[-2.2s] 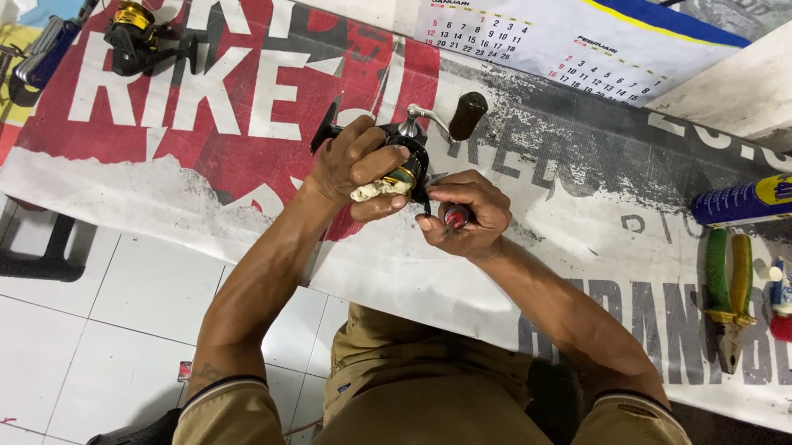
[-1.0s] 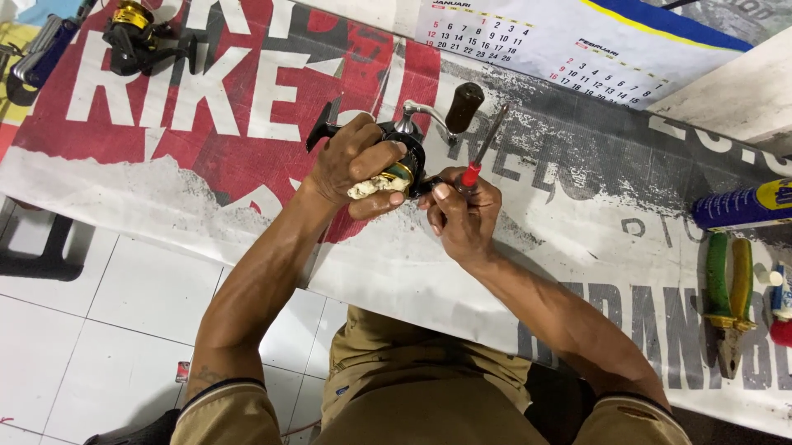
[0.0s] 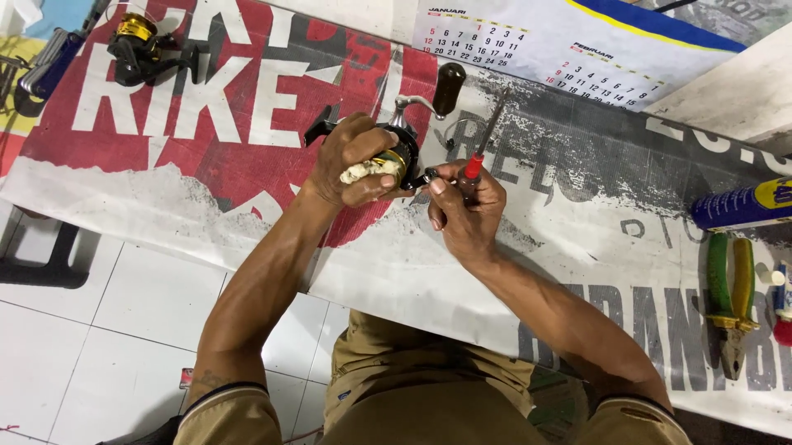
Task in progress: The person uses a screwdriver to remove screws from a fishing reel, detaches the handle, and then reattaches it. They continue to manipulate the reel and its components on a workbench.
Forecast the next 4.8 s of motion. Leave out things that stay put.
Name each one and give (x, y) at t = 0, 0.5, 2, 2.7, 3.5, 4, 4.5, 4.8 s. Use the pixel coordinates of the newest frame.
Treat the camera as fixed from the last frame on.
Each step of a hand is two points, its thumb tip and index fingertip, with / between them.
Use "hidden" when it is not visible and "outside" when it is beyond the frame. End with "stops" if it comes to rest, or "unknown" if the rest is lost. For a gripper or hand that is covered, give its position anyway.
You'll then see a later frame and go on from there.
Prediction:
black and gold fishing reel with silver crank: (395, 151) (415, 142) (416, 148) (415, 145) (389, 116) (394, 111) (391, 114) (394, 119)
screwdriver with red collar: (475, 162) (465, 134) (454, 127) (451, 127) (467, 236) (453, 233) stops
crumpled white tissue wad: (366, 171) (407, 110) (413, 118) (409, 114) (374, 82) (375, 77) (376, 82) (379, 87)
left hand: (388, 169)/(395, 148) (424, 153)/(414, 106) (413, 166)/(418, 107) (417, 160)/(420, 107) (394, 117)/(381, 79) (398, 109)/(381, 74) (399, 118)/(383, 79) (390, 133)/(387, 85)
right hand: (435, 181)/(435, 176) (434, 147)/(436, 124) (430, 159)/(432, 127) (429, 159)/(433, 129) (480, 246)/(462, 222) (467, 245)/(455, 221) (421, 191)/(415, 169) (420, 188)/(412, 184)

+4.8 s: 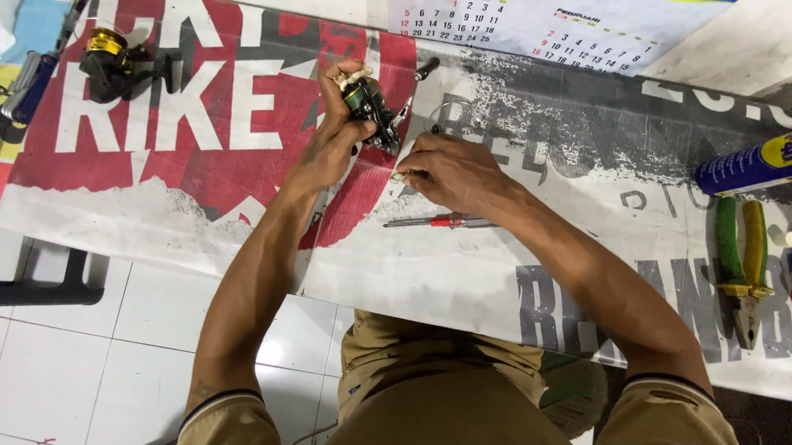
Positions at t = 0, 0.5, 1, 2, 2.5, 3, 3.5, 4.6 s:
small silver bail arm piece: (400, 177) (412, 149) (401, 117) (398, 119) (405, 101) (400, 101) (389, 94) (381, 114)
left hand: (368, 125)/(359, 76) (352, 130)/(361, 73) (369, 131)/(356, 68) (377, 127)/(356, 72) (370, 119)/(351, 65) (380, 131)/(361, 66) (389, 136)/(371, 76) (379, 124)/(356, 63)
right hand: (408, 179)/(400, 175) (427, 157)/(416, 145) (412, 123)/(397, 113) (399, 120)/(399, 116) (411, 110)/(401, 80) (405, 103)/(403, 78) (394, 108)/(398, 78) (387, 132)/(401, 124)

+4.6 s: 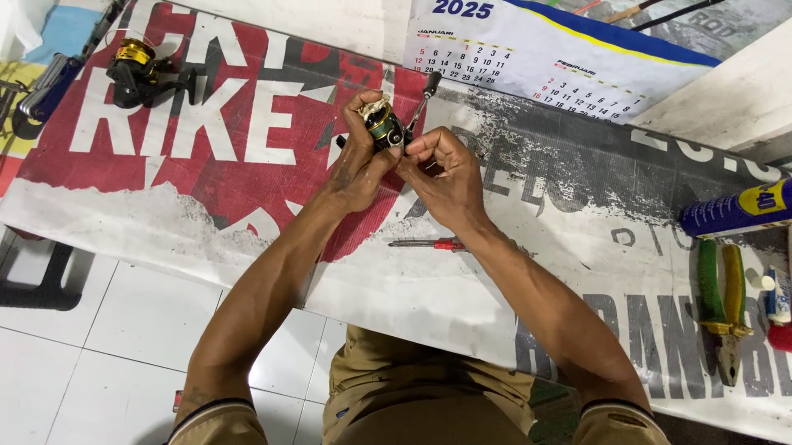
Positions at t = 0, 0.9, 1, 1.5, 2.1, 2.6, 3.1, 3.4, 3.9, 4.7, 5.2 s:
black and gold fishing reel with silver crank: (389, 132) (398, 139) (399, 139) (400, 139) (394, 137) (395, 138) (399, 144) (401, 150) (406, 161) (402, 143) (398, 139)
crumpled white tissue wad: (371, 108) (384, 111) (384, 111) (385, 112) (378, 111) (383, 111) (390, 113) (398, 117) (391, 116) (380, 113) (385, 111)
left hand: (394, 148)/(377, 91) (390, 150)/(388, 99) (388, 151)/(389, 98) (390, 157)/(389, 103) (392, 154)/(385, 99) (390, 153)/(388, 99) (384, 149)/(391, 103) (377, 141)/(401, 104) (378, 147)/(402, 115) (394, 148)/(395, 98) (393, 157)/(390, 99)
right hand: (402, 156)/(414, 150) (394, 165)/(409, 137) (394, 165)/(410, 138) (399, 168)/(408, 141) (401, 167)/(408, 145) (402, 167)/(402, 153) (395, 174)/(407, 147) (388, 177)/(407, 141) (381, 180)/(405, 130) (402, 165)/(412, 136) (403, 165)/(411, 148)

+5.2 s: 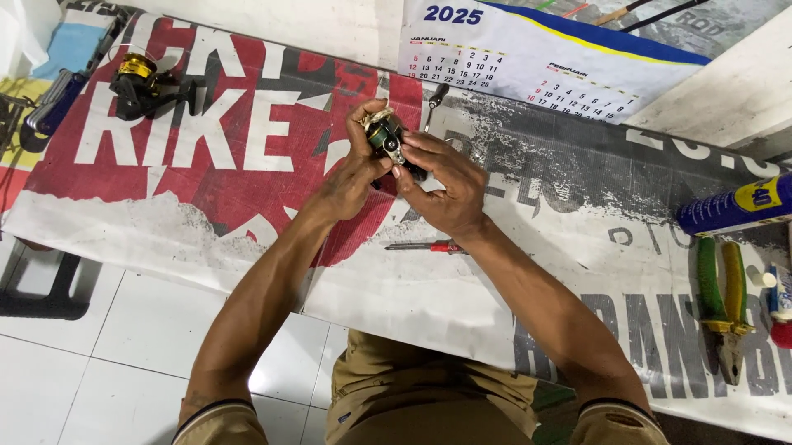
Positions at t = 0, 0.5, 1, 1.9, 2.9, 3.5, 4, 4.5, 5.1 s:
black and gold fishing reel with silver crank: (391, 143) (391, 145) (386, 139) (389, 138) (387, 157) (386, 159) (389, 175) (401, 182) (401, 185)
small silver bail arm piece: (394, 151) (394, 152) (395, 149) (395, 147) (367, 146) (368, 142) (384, 144) (398, 155) (399, 161)
crumpled white tissue wad: (377, 116) (379, 118) (372, 113) (371, 113) (389, 122) (391, 126) hidden hidden hidden
left hand: (386, 160)/(383, 105) (388, 158)/(387, 104) (381, 142)/(376, 100) (381, 146)/(375, 97) (364, 143)/(393, 127) (370, 132)/(384, 128) (381, 136)/(401, 142) (392, 148)/(404, 137) (398, 155)/(396, 130)
right hand: (396, 168)/(403, 151) (396, 169)/(404, 155) (401, 163)/(406, 148) (399, 161)/(403, 139) (374, 191)/(401, 142) (375, 190)/(400, 144) (404, 159)/(390, 137) (416, 161)/(401, 148) (418, 166)/(408, 157)

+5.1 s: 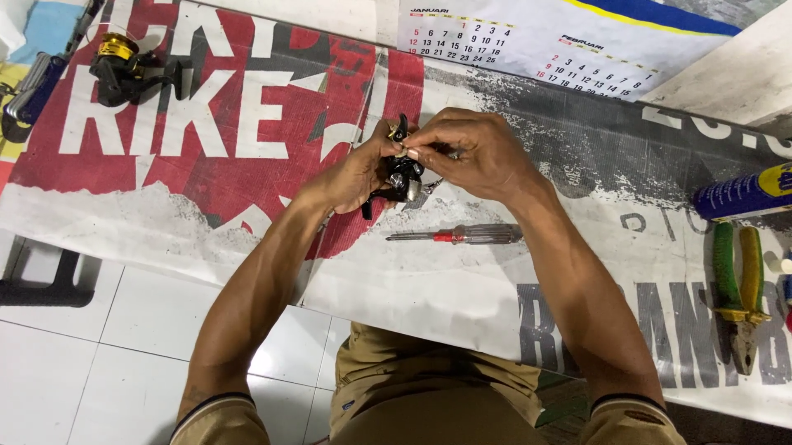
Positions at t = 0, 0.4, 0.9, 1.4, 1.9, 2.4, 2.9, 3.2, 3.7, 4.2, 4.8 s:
black and gold fishing reel with silver crank: (402, 173) (403, 177) (404, 161) (404, 159) (399, 156) (403, 162) (409, 169) (393, 152) (390, 150) (383, 191) (389, 181)
small silver bail arm piece: (400, 148) (404, 163) (404, 157) (406, 161) (399, 161) (407, 169) (414, 179) (393, 154) (372, 133) (389, 163) (399, 157)
crumpled white tissue wad: hidden hidden hidden hidden hidden (399, 127) (406, 138) (441, 97) (446, 105) (439, 155) (438, 143)
left hand: (398, 141)/(396, 113) (405, 156)/(420, 134) (408, 175)/(408, 111) (406, 182)/(416, 107) (401, 179)/(412, 116) (400, 179)/(408, 92) (420, 203)/(400, 88) (412, 163)/(355, 70) (375, 143)/(397, 84) (370, 173)/(406, 149) (363, 152)/(415, 100)
right hand: (419, 154)/(409, 144) (414, 169)/(410, 154) (415, 169)/(414, 146) (421, 177)/(398, 130) (409, 171)/(396, 126) (407, 126)/(417, 95) (411, 146)/(407, 130) (454, 96)/(428, 78) (442, 101)/(417, 82) (396, 184)/(384, 148) (403, 159)/(401, 156)

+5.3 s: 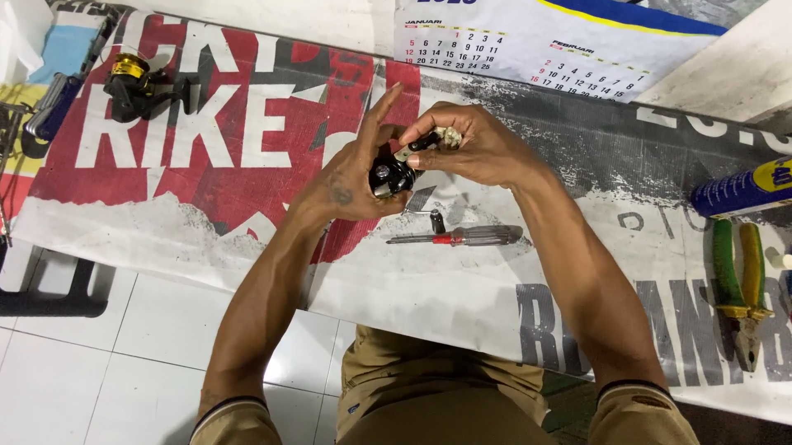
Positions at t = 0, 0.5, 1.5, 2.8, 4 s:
black and gold fishing reel with silver crank: (392, 174) (398, 164) (438, 165) (459, 160) (423, 139)
small silver bail arm piece: (403, 155) (409, 147) (438, 152) (461, 157) (413, 137)
crumpled white tissue wad: (448, 137) (456, 132) (491, 129) (499, 135) (470, 162)
left hand: (407, 194)/(398, 85) (407, 189)/(385, 83) (444, 188)/(438, 116) (472, 171)/(450, 130) (434, 162)/(433, 107)
right hand: (407, 169)/(404, 146) (410, 161)/(405, 132) (448, 157)/(440, 128) (470, 164)/(446, 133) (435, 182)/(431, 123)

